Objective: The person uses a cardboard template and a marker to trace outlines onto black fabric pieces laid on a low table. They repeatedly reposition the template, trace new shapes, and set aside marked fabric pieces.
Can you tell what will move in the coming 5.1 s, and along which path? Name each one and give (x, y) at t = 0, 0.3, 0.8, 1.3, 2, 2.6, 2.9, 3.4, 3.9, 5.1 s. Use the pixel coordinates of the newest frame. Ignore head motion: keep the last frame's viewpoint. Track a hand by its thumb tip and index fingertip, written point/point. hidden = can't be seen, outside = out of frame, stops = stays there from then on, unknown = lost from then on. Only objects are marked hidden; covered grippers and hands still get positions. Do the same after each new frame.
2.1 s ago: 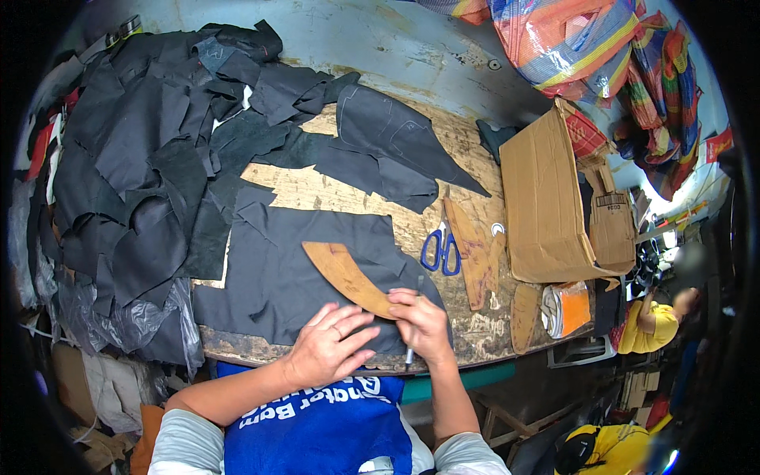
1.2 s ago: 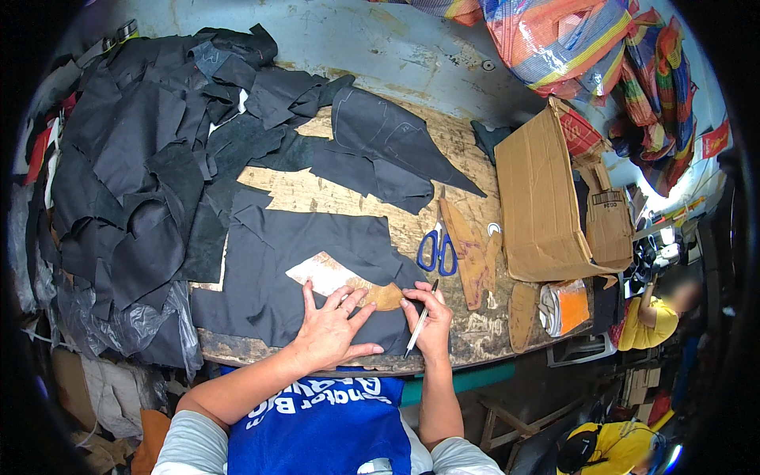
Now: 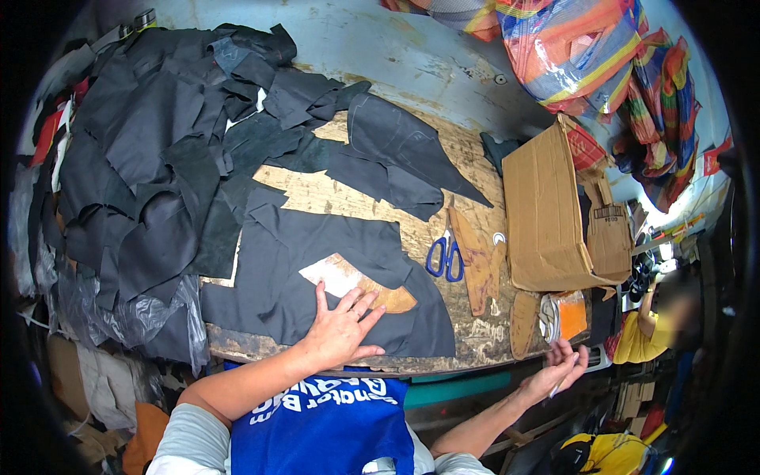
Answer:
curved cardboard template: (355, 283) (352, 280) (364, 288) (361, 288) (347, 280) (352, 282) (354, 279) (371, 295) (358, 270) (326, 312)
marker pen: (560, 378) (440, 294) (343, 252) (343, 256) (361, 254) (431, 283) (451, 304) (313, 275) (415, 322) (375, 326)
left hand: (380, 351)/(380, 307) (382, 351)/(382, 306) (383, 349)/(381, 307) (383, 348)/(383, 307) (376, 351)/(378, 308) (376, 352)/(379, 306) (393, 325)/(379, 293) (409, 244)/(383, 263) (364, 352)/(367, 331) (374, 395)/(360, 341)
right hand: (577, 352)/(574, 341) (406, 280)/(402, 269) (311, 261)/(316, 262) (315, 261)/(319, 262) (350, 252)/(353, 253) (410, 280)/(411, 283) (423, 297)/(423, 300) (300, 281)/(301, 274) (407, 302)/(408, 291) (344, 329)/(341, 323)

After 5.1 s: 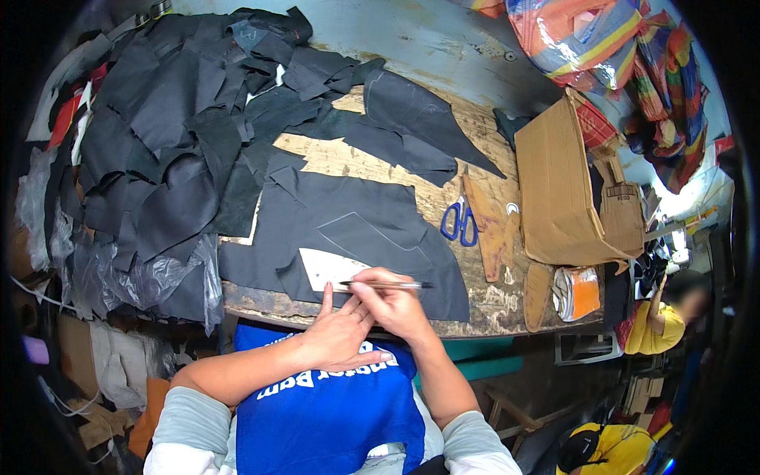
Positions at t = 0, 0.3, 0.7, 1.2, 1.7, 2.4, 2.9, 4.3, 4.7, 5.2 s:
curved cardboard template: (342, 273) (359, 276) (373, 282) (353, 275) (361, 277) (363, 279) (355, 294) (351, 308) stops
marker pen: (389, 285) (334, 273) (321, 242) (434, 307) (355, 298) (424, 319) (420, 266) (412, 285) (418, 288) (426, 284)
left hand: (387, 358)/(374, 304) (387, 362)/(376, 313) (387, 357)/(384, 307) (379, 344)/(374, 297) (319, 246)/(328, 233) (349, 298)/(354, 281) (343, 312)/(346, 294) (344, 328)/(343, 303) stops
right hand: (359, 287)/(356, 282) (314, 281)/(320, 281) (302, 245)/(307, 246) (411, 289)/(412, 293) (326, 298)/(327, 294) (397, 310)/(400, 310) (392, 259)/(392, 259) (383, 274)/(382, 275) (386, 276)/(387, 275) (416, 267)/(430, 261)

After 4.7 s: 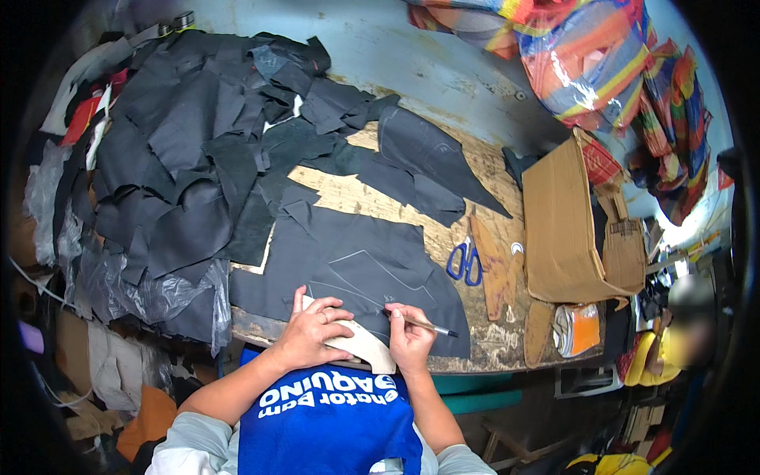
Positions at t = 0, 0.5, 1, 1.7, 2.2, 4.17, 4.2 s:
marker pen: (422, 324) (429, 321) (455, 231) (471, 218) (460, 212) (558, 300) (552, 304)
rounded black fabric piece: (369, 289) (374, 289) (383, 252) (343, 200) (345, 206) (423, 147) (423, 147)
left hand: (349, 359)/(348, 338) (351, 358)/(349, 337) (357, 354)/(353, 332) (258, 206)/(283, 180) (285, 210)/(306, 189) (266, 251)/(289, 238) (273, 255)/(293, 242)
right hand: (391, 311)/(392, 310) (421, 304)/(434, 298) (438, 215)/(439, 210) (432, 199)/(454, 188) (432, 188)/(448, 181) (531, 281)/(549, 272) (525, 281)/(542, 273)

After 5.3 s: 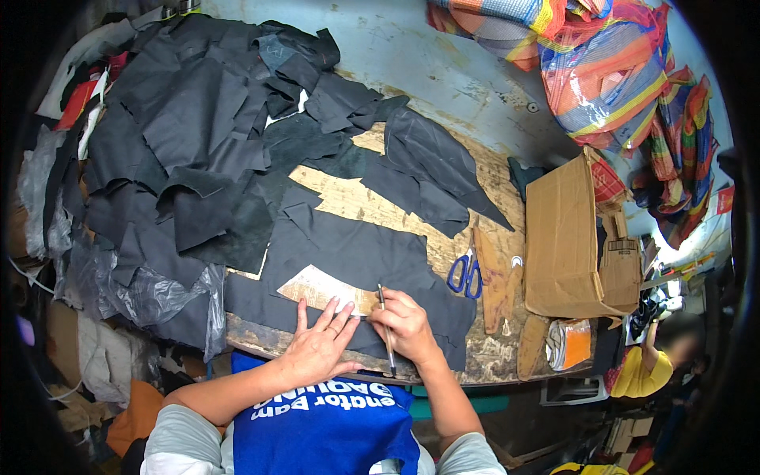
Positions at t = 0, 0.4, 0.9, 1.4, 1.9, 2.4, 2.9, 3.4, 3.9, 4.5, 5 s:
curved cardboard template: (331, 292) (332, 291) (333, 289) (355, 297) (337, 291) (331, 289) (334, 285) (337, 293) (319, 255) (320, 254) (372, 338)
marker pen: (386, 329) (404, 315) (407, 315) (317, 270) (328, 254) (414, 273) (431, 291) (408, 304) (383, 317) (378, 318) (438, 355)
left hand: (359, 367)/(355, 319) (356, 364)/(345, 311) (358, 362)/(347, 311) (359, 362)/(353, 316) (362, 365)/(355, 318) (359, 359)/(354, 310) (355, 348)/(352, 306) (371, 263)/(353, 269) (297, 271)/(284, 239) (295, 269)/(278, 243) (330, 336)/(333, 331)
right hand: (375, 321)/(378, 313) (385, 304)/(397, 295) (394, 295)/(400, 287) (288, 280)/(289, 279) (310, 255)/(313, 256) (387, 273)/(389, 277) (404, 285)/(405, 289) (308, 310)/(309, 306) (355, 302)/(353, 302) (354, 303)/(353, 301) (398, 345)/(416, 326)

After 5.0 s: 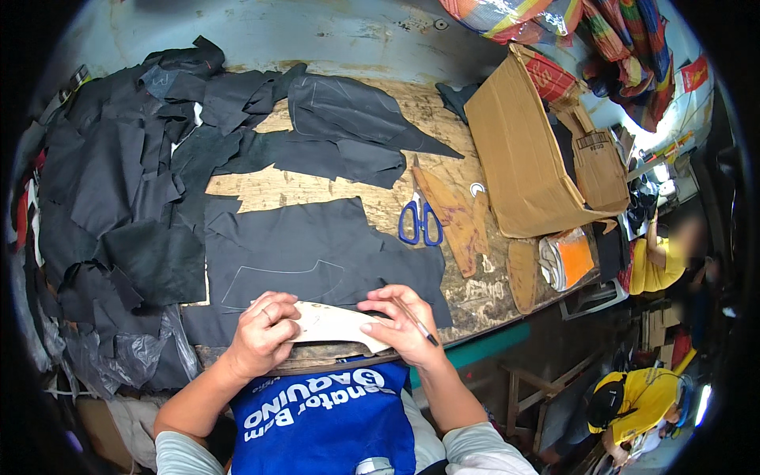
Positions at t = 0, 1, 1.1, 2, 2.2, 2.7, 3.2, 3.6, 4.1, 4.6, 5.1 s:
curved cardboard template: (336, 324) (342, 216) (337, 191) (451, 232) (453, 239) (438, 250) (436, 250) (437, 251) (427, 248) (427, 248) hidden
marker pen: (413, 321) (413, 252) (406, 226) (493, 278) (494, 287) (475, 299) (474, 297) (472, 296) (444, 317) (393, 290) (461, 327)
long black fabric strip: (309, 286) (293, 240) (282, 229) hidden hidden (281, 212) stops
wide black fabric piece: hidden hidden hidden (223, 212) (288, 257) (295, 280) (294, 292) (281, 271) (295, 277) (286, 273) (303, 292)
left hand: (293, 336)/(290, 331) (271, 222)/(277, 200) (255, 202)/(254, 170) (90, 209)/(131, 170) (171, 231)/(226, 217) (236, 295)/(248, 254) (235, 275)/(241, 237) (239, 272)/(246, 223) (245, 294)/(230, 277) (213, 306)/(208, 277) (208, 330)/(193, 297)
right hand: (366, 323)/(379, 296) (389, 246)/(395, 231) (383, 221)/(388, 208) (466, 265)/(479, 252) (467, 273)/(480, 261) (458, 279)/(469, 271) (457, 279)/(468, 270) (458, 279)/(466, 270) (430, 275)/(442, 272) (366, 255)/(377, 262) (416, 283)/(437, 296)

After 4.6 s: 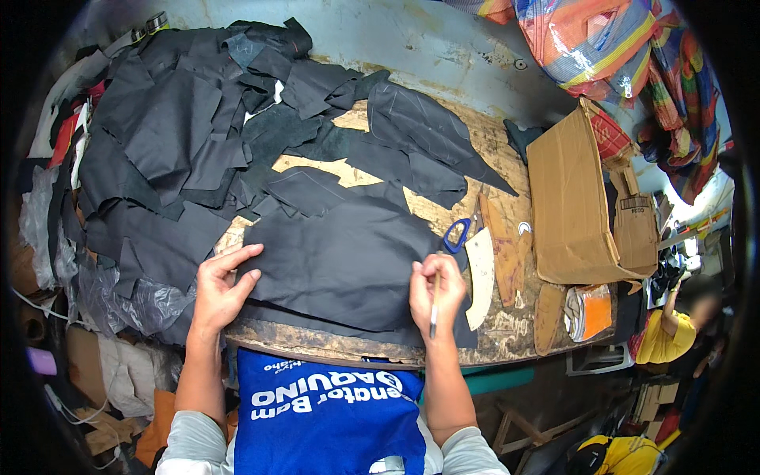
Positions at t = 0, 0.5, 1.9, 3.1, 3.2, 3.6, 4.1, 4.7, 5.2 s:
curved cardboard template: (481, 277) hidden (339, 269) (341, 278) (349, 278) (392, 272) (388, 271) stops
marker pen: (435, 303) (494, 348) (403, 304) (412, 293) (428, 299) (464, 308) (461, 308) (459, 303) (456, 300)
wide black fabric piece: (338, 264) (360, 284) (355, 304) (355, 304) (355, 304) (343, 303) (300, 61) stops
greenish-black fabric piece: (278, 131) (278, 131) (278, 131) (278, 131) (278, 131) (278, 131) (278, 131) (278, 127) (290, 35)
left hand: (255, 277)/(258, 248) (250, 298)/(246, 263) (360, 324)/(356, 288) (359, 317)/(357, 282) (339, 287)/(334, 253) (333, 277)/(327, 255) (279, 103)/(253, 84) (326, 155)/(323, 145) (253, 2)/(274, 4)
right hand: (417, 265)/(427, 274) (464, 299)/(480, 315) (387, 280)/(405, 268) (395, 279)/(408, 272) (409, 277)/(422, 273) (450, 279)/(459, 280) (447, 280)/(456, 282) (442, 282)/(450, 283) (440, 279)/(448, 280)

